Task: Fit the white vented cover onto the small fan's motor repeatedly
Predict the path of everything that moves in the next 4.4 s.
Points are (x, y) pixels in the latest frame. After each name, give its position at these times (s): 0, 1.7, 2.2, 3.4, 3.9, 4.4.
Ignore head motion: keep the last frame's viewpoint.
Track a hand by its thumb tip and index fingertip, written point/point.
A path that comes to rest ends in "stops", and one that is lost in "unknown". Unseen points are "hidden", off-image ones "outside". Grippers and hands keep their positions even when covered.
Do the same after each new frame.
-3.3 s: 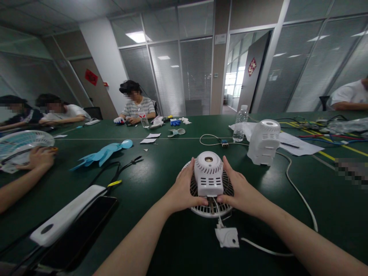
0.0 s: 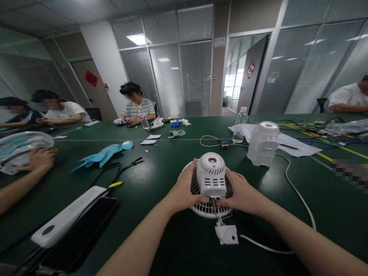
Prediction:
white vented motor cover: (211, 175) (312, 181) (313, 180) (322, 167) (292, 144) (269, 126)
small fan motor with round white grille: (209, 196) (302, 199) (301, 198) (303, 196) stops
left hand: (207, 197)/(193, 158) (187, 177)/(186, 169) stops
right hand: (217, 203)/(216, 165) (316, 189)/(336, 157) (318, 186)/(329, 158) (329, 165)/(340, 148) unknown

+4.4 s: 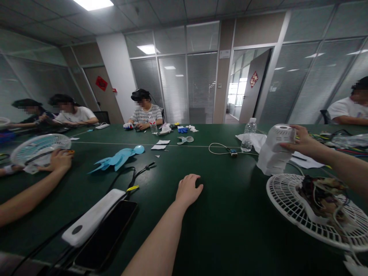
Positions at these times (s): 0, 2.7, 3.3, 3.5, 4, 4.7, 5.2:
white vented motor cover: (282, 139) (217, 138) (217, 138) (217, 138) (217, 138) (217, 137) (221, 134)
small fan motor with round white grille: (317, 206) hidden (218, 196) stops
left hand: (203, 184)/(201, 176) (202, 181)/(202, 176) (197, 174)/(198, 172) stops

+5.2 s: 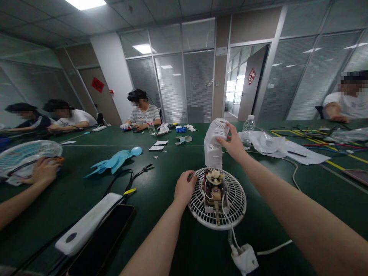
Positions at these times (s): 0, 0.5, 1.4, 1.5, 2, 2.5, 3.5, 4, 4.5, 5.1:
white vented motor cover: (217, 133) (232, 140) (222, 177) (221, 177) stops
small fan motor with round white grille: (216, 196) (216, 196) (218, 203) (219, 203) (221, 204) stops
left hand: (194, 176)/(195, 172) (194, 177)/(196, 171) (199, 175)/(199, 168) (207, 180)/(204, 166) (219, 198)/(208, 165) (217, 196)/(209, 168) (220, 206)/(209, 167) (220, 205)/(209, 166) (218, 199)/(208, 165) (221, 207)/(210, 166)
right hand: (218, 139)/(224, 122) (237, 144)/(244, 131) (226, 191)/(234, 165) (226, 192)/(233, 165) (224, 196)/(231, 167) stops

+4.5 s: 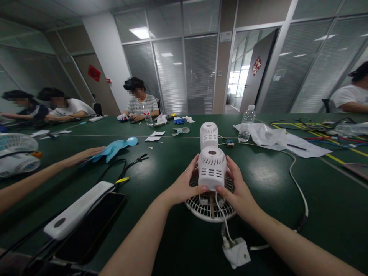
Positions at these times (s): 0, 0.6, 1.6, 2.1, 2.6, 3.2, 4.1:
left hand: (208, 189)/(201, 154) (211, 197)/(203, 156) (211, 202)/(203, 155) (209, 207)/(200, 155) (211, 200)/(197, 154) stops
right hand: (216, 185)/(226, 156) (216, 187)/(226, 156) (218, 185)/(225, 156) (218, 183)/(227, 156) (221, 180)/(229, 155) stops

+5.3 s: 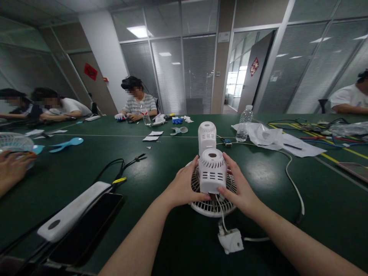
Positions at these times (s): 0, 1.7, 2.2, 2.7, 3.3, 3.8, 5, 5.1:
right hand: (217, 186)/(224, 153) (215, 189)/(222, 157) (219, 193)/(223, 154) (221, 194)/(223, 153) (222, 199)/(225, 152) stops

